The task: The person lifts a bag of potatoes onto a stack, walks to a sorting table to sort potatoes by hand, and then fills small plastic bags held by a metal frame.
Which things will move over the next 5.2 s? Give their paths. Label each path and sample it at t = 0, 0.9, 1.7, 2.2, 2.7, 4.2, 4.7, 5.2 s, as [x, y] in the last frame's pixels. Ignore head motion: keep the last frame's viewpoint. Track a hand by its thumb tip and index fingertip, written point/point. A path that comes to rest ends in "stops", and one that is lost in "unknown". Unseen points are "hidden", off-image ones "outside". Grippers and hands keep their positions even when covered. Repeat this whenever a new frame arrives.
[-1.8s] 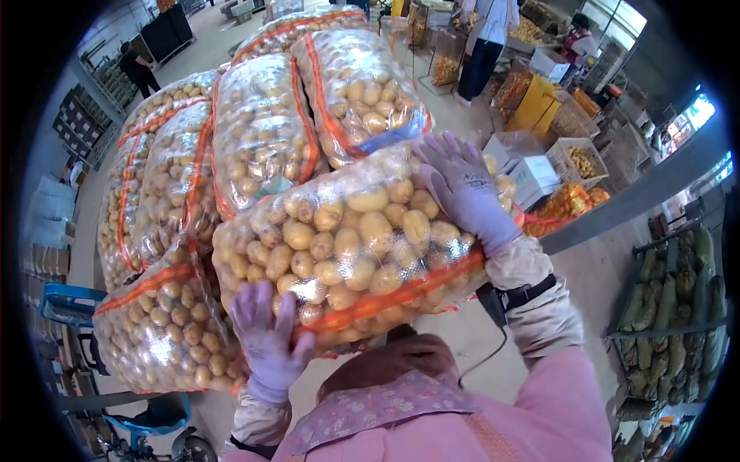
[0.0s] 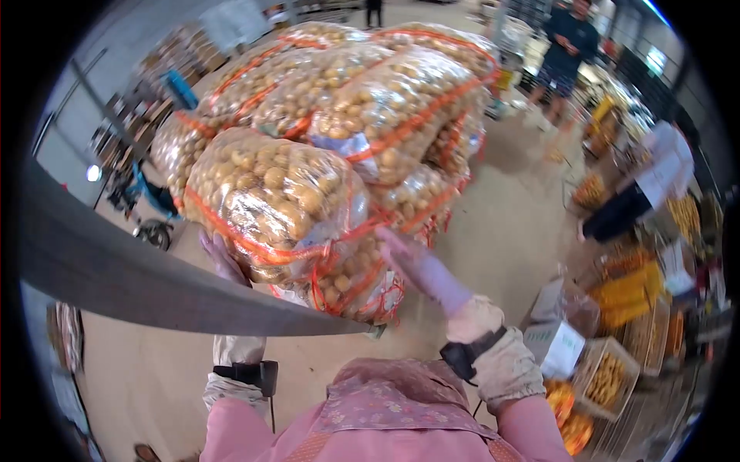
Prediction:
large clear sack of potatoes with orange stripes: [275, 199] [272, 190] [255, 233] hidden hidden hidden hidden hidden
metal frame holding a clear orange-striped bag: hidden hidden hidden [562, 132] [562, 132] [564, 141] [540, 181] [585, 157]
left hand: [222, 239]/[215, 225] [230, 255]/[247, 239] [276, 333]/[279, 323] [447, 225]/[445, 231] [523, 109]/[522, 109] [542, 77]/[542, 79] [561, 85]/[563, 89] [613, 115]/[612, 118]
right hand: [384, 249]/[383, 229] [338, 158]/[326, 162] [446, 175]/[431, 181] [548, 166]/[543, 167] [578, 136]/[577, 140] [574, 133]/[571, 133] [529, 151]/[528, 153] [598, 132]/[601, 136]

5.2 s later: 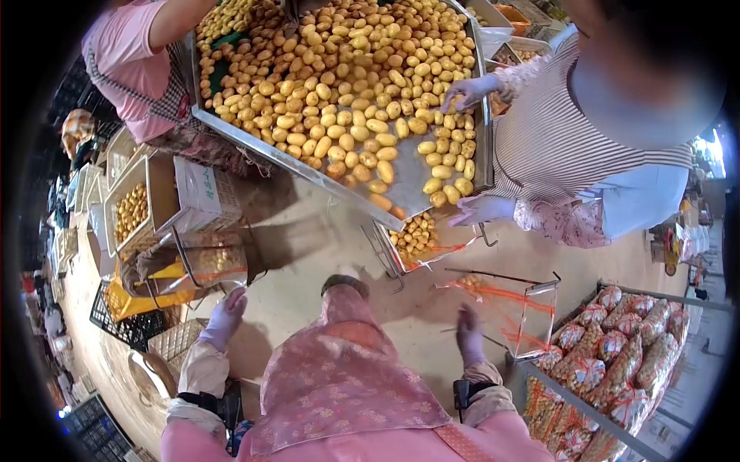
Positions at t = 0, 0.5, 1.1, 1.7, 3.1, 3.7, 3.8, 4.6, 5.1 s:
small brownish potato: hidden hidden hidden hidden hidden hidden hidden [234, 117] [223, 147]
left hand: [242, 297]/[241, 290] [233, 223]/[235, 216] [282, 132]/[296, 119] [299, 92]/[312, 99] [156, 180]/[161, 182] [294, 125]/[301, 107] [296, 155]/[312, 138] [240, 106]/[250, 109] [225, 135]/[227, 134]
right hand: [462, 314]/[463, 303] [336, 145]/[338, 131] [357, 127]/[358, 113] [307, 94]/[324, 84] [313, 146]/[311, 129] [327, 106]/[336, 95] [343, 116]/[351, 104] [323, 133]/[323, 111] [329, 104]/[332, 94]

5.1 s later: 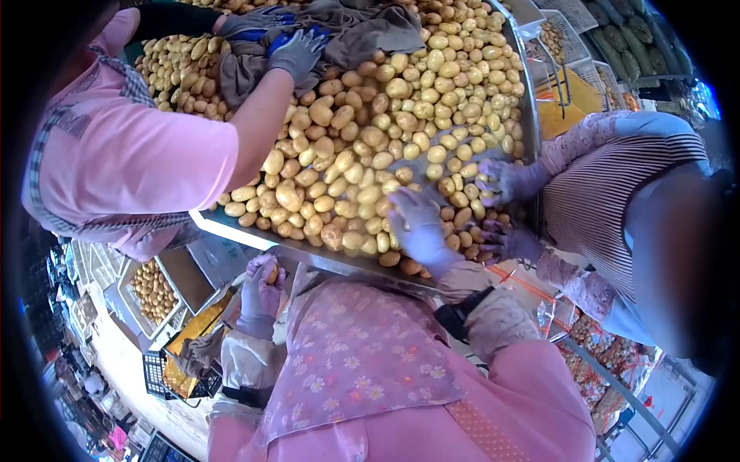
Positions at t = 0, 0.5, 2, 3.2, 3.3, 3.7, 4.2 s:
small brownish potato: [272, 275] [276, 286] [265, 295] hidden hidden hidden hidden
left hand: [265, 258]/[265, 253] [273, 265]/[279, 258] [261, 293]/[264, 286] [187, 292]/[186, 286] [239, 282]/[232, 265] [328, 211]/[321, 183] [321, 247]/[320, 221]
right hand: [393, 210]/[391, 194] [404, 233]/[403, 212] [377, 205]/[369, 189] [378, 250]/[370, 228] [408, 244]/[401, 226] [357, 166]/[359, 141] [430, 223]/[430, 207]

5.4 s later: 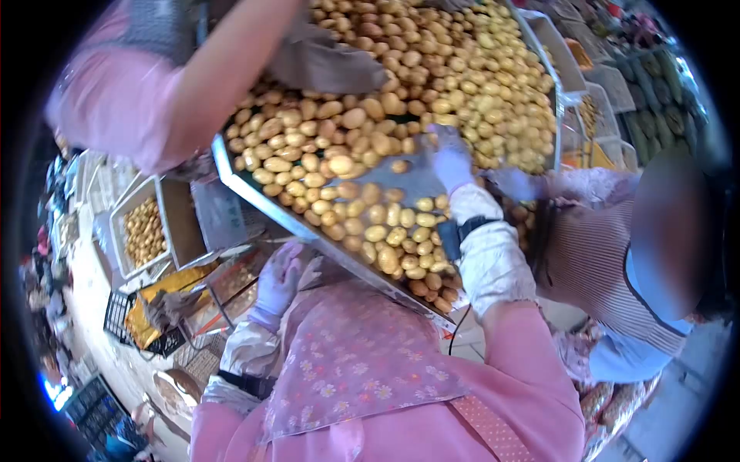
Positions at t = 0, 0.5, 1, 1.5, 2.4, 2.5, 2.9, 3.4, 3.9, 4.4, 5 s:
yellow potato: hidden [443, 148] [303, 293] [167, 326] hidden hidden hidden hidden hidden hidden hidden
oblong yellow potato: hidden hidden hidden [338, 221] [338, 221] [338, 221] [338, 221] [338, 221] [327, 223] [316, 226] [257, 330]
left hand: [297, 259]/[297, 243] [277, 293]/[277, 279] [247, 298]/[268, 281] [213, 350]/[229, 347] [172, 365]/[171, 358] [206, 363]/[201, 357] [247, 346]/[231, 336] [227, 315]/[216, 308] [229, 310]/[217, 307] [229, 317]/[216, 313] [230, 315]/[213, 306]
right hand: [428, 145]/[428, 133] [432, 150]/[439, 135] [289, 296]/[283, 281] [177, 348]/[160, 304] [338, 366]/[339, 352] [347, 365]/[347, 350] [318, 320]/[318, 314] [335, 229]/[334, 222] [333, 186]/[334, 185] [308, 211]/[309, 214] [254, 294]/[238, 306]

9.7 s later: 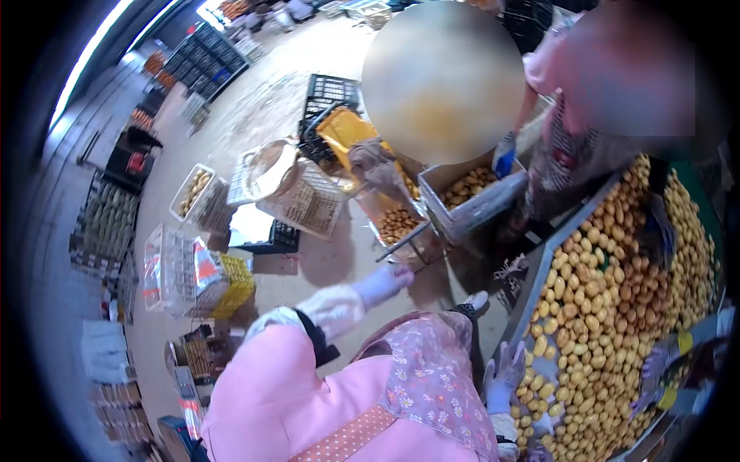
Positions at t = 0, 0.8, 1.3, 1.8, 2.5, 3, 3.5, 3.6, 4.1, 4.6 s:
left hand: [408, 270]/[407, 267] [301, 306]/[304, 303] [287, 328]/[287, 332] [293, 304]/[300, 305] [441, 278]/[444, 275] [559, 321]/[567, 311] [504, 381]/[511, 375] [507, 373]/[513, 371] [506, 379]/[512, 377] [515, 390]/[528, 387]
right hand: [499, 361]/[509, 346] [491, 361]/[504, 346] [501, 355]/[508, 349] [492, 352]/[497, 354] [482, 382]/[495, 370] [520, 402]/[534, 392] [563, 383]/[583, 383] [535, 406]/[557, 402] [497, 422]/[511, 416] [566, 364]/[582, 360]

